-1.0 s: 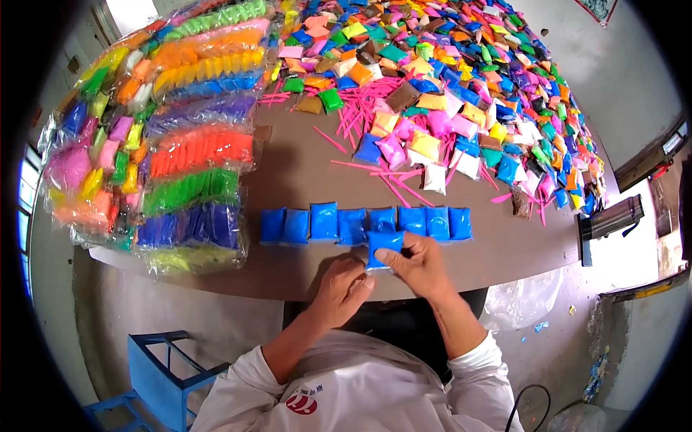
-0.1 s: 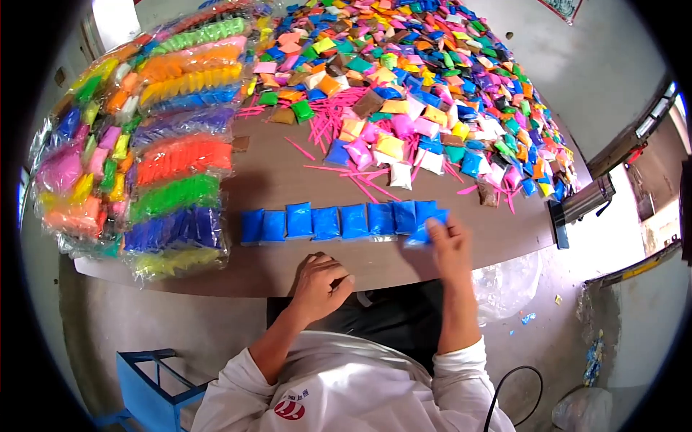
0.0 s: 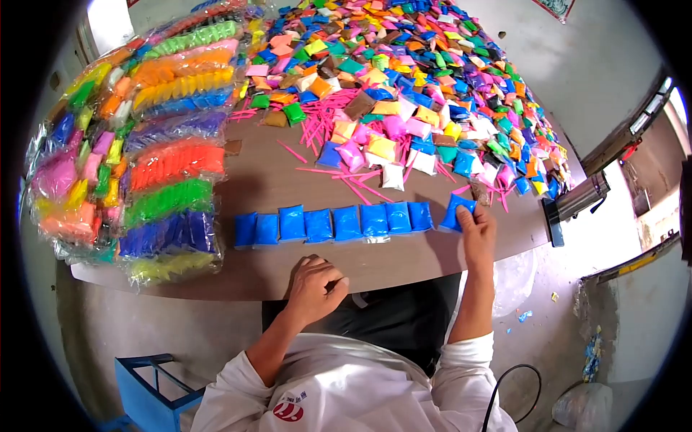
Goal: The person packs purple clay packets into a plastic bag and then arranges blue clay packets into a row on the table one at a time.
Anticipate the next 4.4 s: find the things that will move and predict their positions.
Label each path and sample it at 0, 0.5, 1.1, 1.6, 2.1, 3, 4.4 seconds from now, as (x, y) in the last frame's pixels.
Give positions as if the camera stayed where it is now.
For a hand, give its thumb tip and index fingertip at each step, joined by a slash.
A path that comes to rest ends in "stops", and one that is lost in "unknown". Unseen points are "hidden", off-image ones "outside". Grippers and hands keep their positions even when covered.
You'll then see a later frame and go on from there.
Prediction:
blue clay packet: (457, 213) (443, 212) (432, 210) stops
blue clay packet: (379, 94) (379, 94) (379, 94) (376, 93) (386, 91) (353, 259) (341, 261)
right hand: (459, 206)/(457, 213) (443, 207)/(451, 204) (424, 153)/(427, 144) (383, 96)/(382, 85) (395, 87)/(387, 91) (346, 265)/(342, 254) (366, 262)/(359, 263)

